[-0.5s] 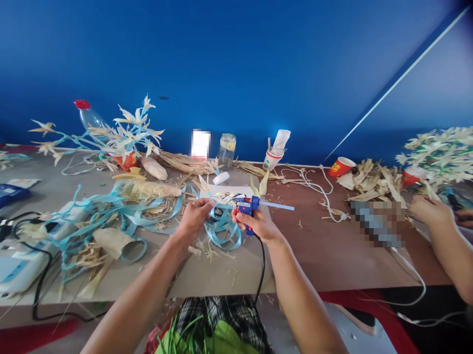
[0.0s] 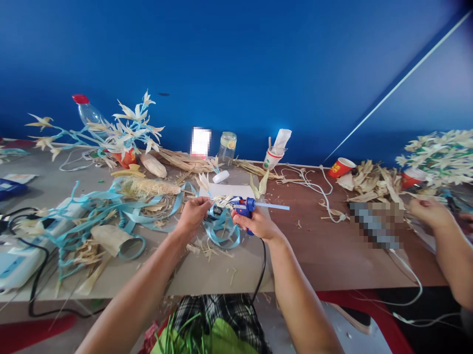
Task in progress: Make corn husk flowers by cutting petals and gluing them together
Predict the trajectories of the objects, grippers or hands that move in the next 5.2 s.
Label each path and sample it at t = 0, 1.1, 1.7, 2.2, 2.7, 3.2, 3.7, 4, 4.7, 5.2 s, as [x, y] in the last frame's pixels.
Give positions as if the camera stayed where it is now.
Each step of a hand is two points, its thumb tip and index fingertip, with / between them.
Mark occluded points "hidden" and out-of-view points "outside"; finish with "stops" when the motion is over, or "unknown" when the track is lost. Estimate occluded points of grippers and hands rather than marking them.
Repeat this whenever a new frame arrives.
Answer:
blue hot glue gun: [243, 207] [252, 203] [244, 200] [246, 195] stops
small corn husk flower: [204, 187] [216, 191] [224, 193] [229, 197] [237, 200] [235, 201] [243, 199] [242, 199] [242, 203] [244, 206]
left hand: [215, 202]/[212, 206] [224, 208]/[219, 214] [228, 212]/[222, 218] [232, 218]/[224, 222] [232, 221]/[229, 222] [234, 221]/[229, 223] [233, 218]/[230, 221] [231, 216]/[231, 220] [232, 224]/[228, 226] [236, 229]/[231, 228]
right hand: [233, 216]/[233, 216] [239, 207]/[240, 206] [243, 209]/[249, 201] [237, 203]/[233, 206] [229, 209]/[235, 214] [233, 211]/[230, 213] [232, 206]/[236, 210] [233, 208]/[235, 213] [238, 214]/[236, 220] [240, 217]/[235, 219]

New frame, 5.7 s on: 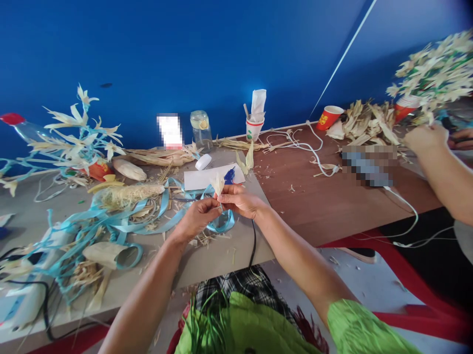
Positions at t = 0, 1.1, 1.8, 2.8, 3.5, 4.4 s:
small corn husk flower: [218, 187] [207, 187] [205, 191] [194, 189] [186, 186] [172, 188]
left hand: [223, 209]/[222, 211] [215, 198]/[215, 199] [215, 199]/[213, 202] [206, 193]/[205, 196] [201, 190]/[200, 191] [189, 187]/[186, 189]
right hand: [217, 199]/[216, 198] [215, 199]/[214, 202] [213, 202]/[212, 182] [220, 187]/[221, 183] [203, 200]/[208, 198] [224, 187]/[224, 183]

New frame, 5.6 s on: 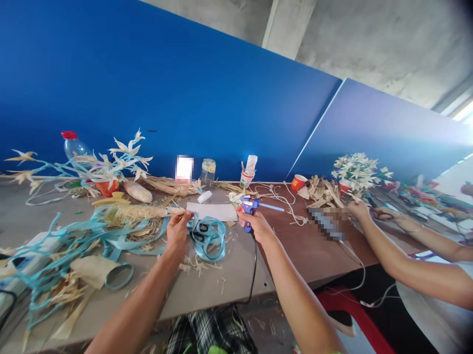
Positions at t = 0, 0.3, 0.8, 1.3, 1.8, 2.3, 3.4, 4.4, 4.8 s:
blue hot glue gun: [248, 206] [233, 222] [225, 225] [224, 225] [225, 225] [225, 226] [231, 215] [235, 212] [235, 212]
small corn husk flower: [177, 209] [177, 211] [180, 210] [180, 209] [179, 210] [180, 209] [180, 208] [202, 215] [203, 217]
left hand: [192, 211]/[189, 214] [190, 211]/[190, 214] [193, 210]/[192, 214] [194, 210]/[193, 213] [193, 210]/[192, 213] [193, 210]/[192, 212] [195, 210]/[192, 212] [213, 220]/[212, 222] [214, 222]/[213, 224]
right hand: [240, 213]/[238, 211] [224, 229]/[220, 228] [216, 232]/[215, 235] [215, 232]/[215, 236] [216, 232]/[215, 236] [216, 233]/[213, 235] [229, 223]/[233, 218] [221, 217]/[221, 229] [220, 221]/[221, 231]

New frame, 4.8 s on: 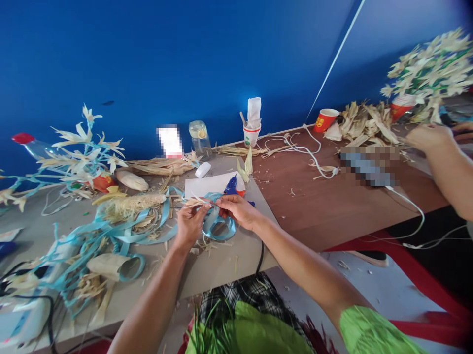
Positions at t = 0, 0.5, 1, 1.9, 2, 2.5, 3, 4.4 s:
small corn husk flower: [194, 202] [195, 200] [195, 202] [189, 196] [191, 196] [191, 200] [196, 210] [207, 250]
left hand: [210, 204]/[210, 206] [211, 202]/[213, 207] [218, 208]/[217, 216] [210, 204]/[210, 211] [211, 205]/[211, 211] [209, 204]/[210, 201] [208, 207]/[212, 208] [219, 245]/[223, 239]
right hand: [215, 202]/[220, 211] [216, 204]/[221, 208] [216, 202]/[220, 206] [222, 189]/[217, 201] [219, 192]/[217, 207] [214, 199]/[221, 208] [216, 208]/[222, 214] [202, 192]/[202, 197]

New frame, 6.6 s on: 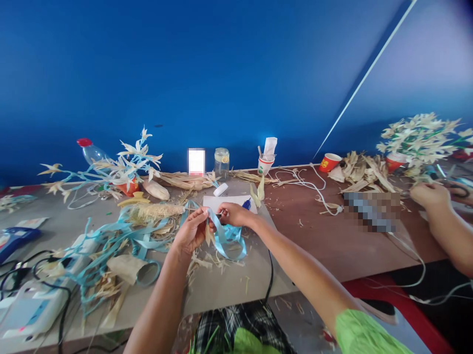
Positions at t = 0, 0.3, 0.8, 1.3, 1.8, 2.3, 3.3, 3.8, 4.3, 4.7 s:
small corn husk flower: [208, 233] [212, 231] [212, 227] [210, 227] [211, 228] [218, 230] stops
black-handled scissors: [221, 213] [231, 204] [232, 228] [232, 231] [231, 231] [232, 231] [237, 227] [235, 226] stops
left hand: [209, 213]/[209, 214] [210, 212]/[210, 212] [209, 211]/[209, 211] [207, 210]/[208, 208] [210, 210]/[209, 210] [218, 212]/[218, 211] [219, 213]/[217, 214] [220, 212]/[219, 215] [221, 213]/[222, 215] [224, 214]/[224, 217]
right hand: [219, 221]/[218, 215] [233, 210]/[225, 204] [235, 241]/[227, 234] [229, 243]/[224, 240] [226, 242]/[222, 234] [222, 241]/[220, 231] [232, 238]/[220, 231] [228, 238]/[220, 233] [232, 235]/[223, 237] [233, 233]/[226, 234]

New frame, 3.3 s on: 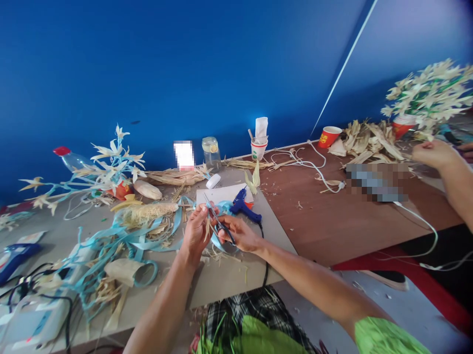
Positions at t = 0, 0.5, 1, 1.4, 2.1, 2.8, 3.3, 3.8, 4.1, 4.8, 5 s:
blue hot glue gun: [240, 205] [240, 205] [240, 205] [240, 205] [240, 205] [240, 205] [240, 205] [238, 205] [239, 204] [237, 204] [228, 213]
small corn husk flower: [208, 225] [210, 225] [209, 226] [210, 226] [212, 226] [198, 221] [196, 217] [199, 219] [201, 219] stops
black-handled scissors: [220, 222] [219, 221] [220, 220] [219, 218] [227, 210] [222, 218] [223, 235] stops
left hand: [208, 208]/[207, 209] [210, 206]/[210, 209] [210, 207]/[212, 209] [213, 208]/[214, 211] [213, 208]/[214, 209] [196, 204]/[193, 204] [192, 204]/[191, 204] [193, 202]/[194, 206] [196, 204]/[197, 206] [199, 205]/[198, 207] [200, 206]/[197, 208]
right hand: [220, 233]/[211, 226] [217, 233]/[211, 228] [219, 230]/[214, 232] [220, 227]/[217, 228] [228, 213]/[221, 218] [225, 226]/[225, 216] [222, 233]/[230, 233] [242, 213]/[246, 200] [243, 213]/[246, 204] [237, 214]/[234, 207] [224, 222]/[222, 220]

